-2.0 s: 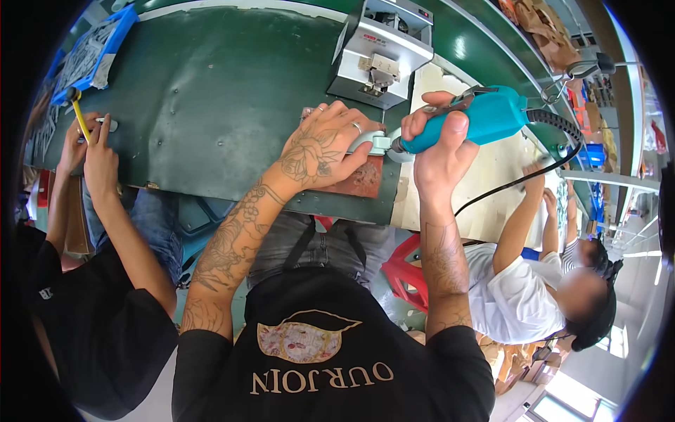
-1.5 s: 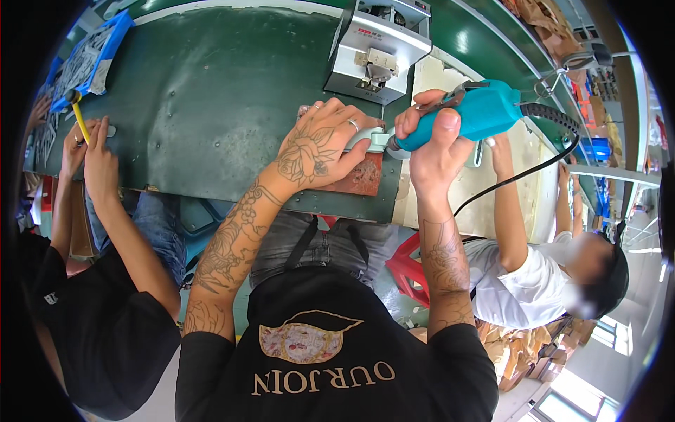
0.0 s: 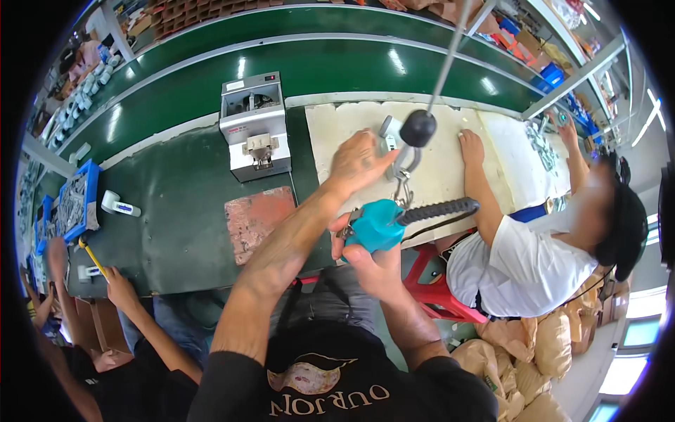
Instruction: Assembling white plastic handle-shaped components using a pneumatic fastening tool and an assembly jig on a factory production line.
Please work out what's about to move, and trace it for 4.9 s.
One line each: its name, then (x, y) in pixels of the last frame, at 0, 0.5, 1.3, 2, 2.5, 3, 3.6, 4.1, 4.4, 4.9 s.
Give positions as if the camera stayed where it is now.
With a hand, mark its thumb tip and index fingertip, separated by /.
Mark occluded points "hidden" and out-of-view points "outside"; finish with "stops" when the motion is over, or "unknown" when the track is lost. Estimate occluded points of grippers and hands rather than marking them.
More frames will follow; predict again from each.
teal electric screwdriver: (374, 227) (394, 225) (206, 134) (227, 164) (251, 169) (206, 130) (209, 155) (230, 184) (233, 189) (285, 163)
white plastic handle with round head: (391, 137) (362, 166) (280, 213) (283, 208) (287, 217) (266, 207) (274, 212) (272, 211) (272, 211) (292, 214)
left hand: (393, 157)/(371, 144) (356, 180)/(348, 170) (291, 221)/(286, 197) (292, 220)/(285, 197) (298, 224)/(286, 202) (276, 215)/(274, 195) (279, 217)/(281, 197) (276, 215)/(280, 194) (279, 215)/(280, 195) (276, 232)/(274, 216)
right hand: (344, 250)/(338, 225) (380, 243)/(372, 217) (247, 116)/(250, 119) (282, 142)/(280, 146) (297, 160)/(299, 167) (256, 114)/(254, 117) (259, 125)/(261, 136) (289, 162)/(288, 162) (290, 172)/(291, 176) (314, 152)/(302, 146)

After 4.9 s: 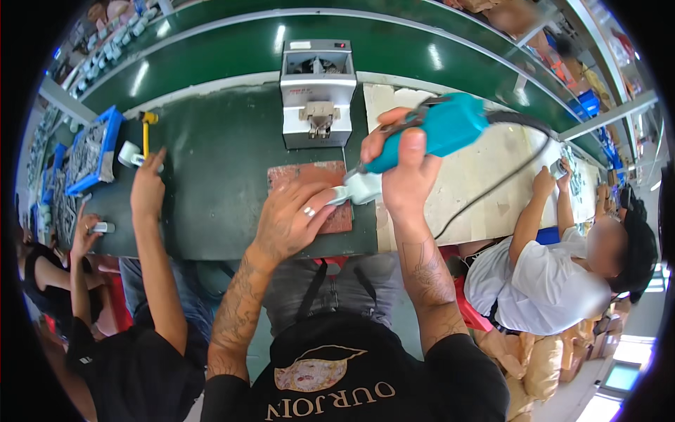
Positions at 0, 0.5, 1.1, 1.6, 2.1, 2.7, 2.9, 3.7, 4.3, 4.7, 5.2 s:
teal electric screwdriver: (432, 131) (405, 73) (367, 117) stops
white plastic handle with round head: (350, 191) (171, 150) (161, 164) stops
left hand: (322, 207)/(324, 190) (201, 167)/(185, 148) (270, 101)/(271, 100) (238, 101)/(248, 108) (253, 98)/(263, 114) (256, 95)/(267, 114) (216, 97)/(230, 111) (260, 95)/(271, 113) (262, 98)/(274, 116) (254, 98)/(266, 108) (256, 101)/(256, 95)
right hand: (400, 128)/(379, 119) (367, 84)/(385, 70) (399, 104)/(376, 90) (360, 102)/(353, 112) (353, 108)/(349, 110) (366, 98)/(355, 109) (363, 98)/(353, 109) (355, 116)/(358, 103) (361, 99)/(351, 110) (361, 100)/(352, 109) (346, 103)/(344, 106)

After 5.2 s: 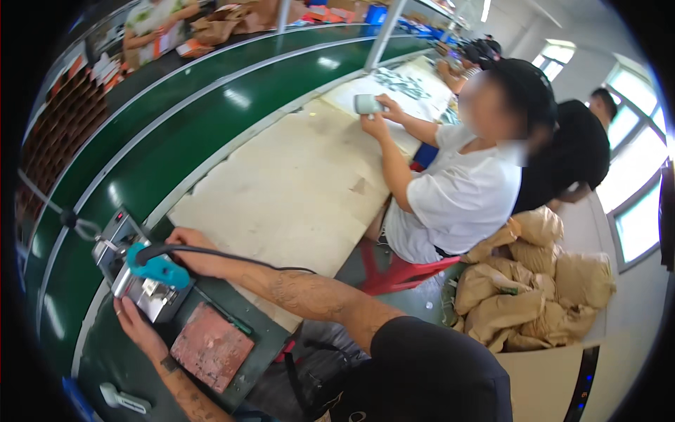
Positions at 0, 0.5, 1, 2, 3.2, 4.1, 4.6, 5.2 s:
teal electric screwdriver: (158, 266) (158, 266) (158, 266) (158, 266) (151, 317) (286, 300) (281, 259) (138, 252)
white plastic handle with round head: (370, 104) (370, 104) (370, 104) (370, 104) (370, 104) (267, 193) (224, 307) (222, 314)
left hand: (121, 301)/(119, 291) (123, 298)/(120, 291) (132, 302)/(122, 293) (135, 298)/(127, 288) (130, 297)/(123, 284) (278, 194)/(257, 200) (229, 317)/(218, 308) (223, 330)/(209, 314)
right hand: (170, 244)/(171, 245) (167, 246)/(160, 238) (170, 249)/(162, 242) (174, 257)/(164, 242) (175, 342)/(149, 296) (288, 325)/(272, 297) (274, 283)/(257, 246) (121, 270)/(127, 258)

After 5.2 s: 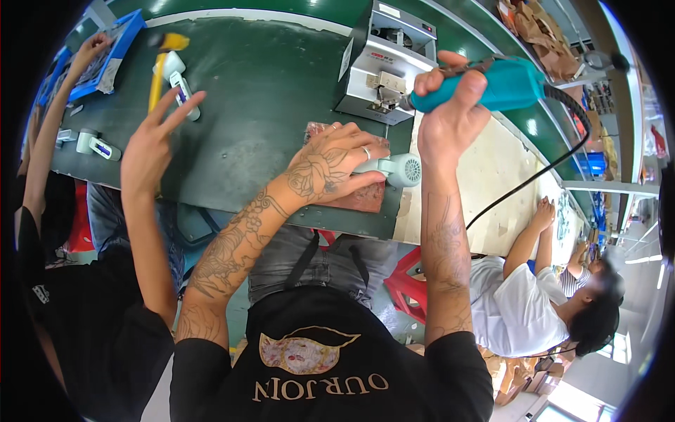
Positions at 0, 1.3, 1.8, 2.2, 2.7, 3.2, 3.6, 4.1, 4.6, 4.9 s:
teal electric screwdriver: (485, 87) (465, 122) (468, 108) (459, 69) (478, 136) (466, 143) (465, 134) (506, 101) (460, 100) (451, 104)
white plastic handle with round head: (388, 168) (386, 162) (386, 161) (386, 164) (386, 160) (384, 161) (388, 161) (301, 104) (199, 62) (199, 62)
left hand: (379, 176)/(382, 154) (381, 174)/(380, 149) (381, 172)/(379, 149) (378, 168)/(381, 149) (374, 163)/(381, 145) (374, 165)/(380, 147) (375, 164)/(380, 144) (271, 131)/(267, 108) (279, 53)/(277, 34) (316, 65)/(313, 59)
right hand: (481, 75)/(440, 59) (459, 115)/(422, 113) (462, 93)/(425, 95) (439, 54)/(414, 60) (472, 130)/(431, 117) (451, 141)/(422, 136) (441, 128)/(414, 126) (484, 86)/(472, 85) (440, 104)/(457, 90) (431, 108)/(446, 93)

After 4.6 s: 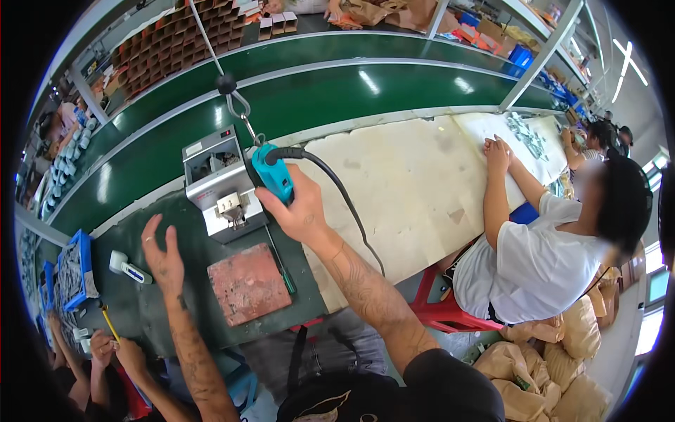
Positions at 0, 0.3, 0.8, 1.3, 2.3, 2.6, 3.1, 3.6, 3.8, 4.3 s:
teal electric screwdriver: (273, 174) (272, 183) (262, 190) (245, 202) stops
left hand: (169, 232)/(160, 220) (201, 218)/(199, 213) (204, 222)/(199, 206) (199, 223)/(197, 209) (197, 217)/(196, 207) stops
right hand: (258, 195)/(269, 168) (257, 203)/(265, 177) (250, 215)/(252, 188) (245, 228)/(243, 194) stops

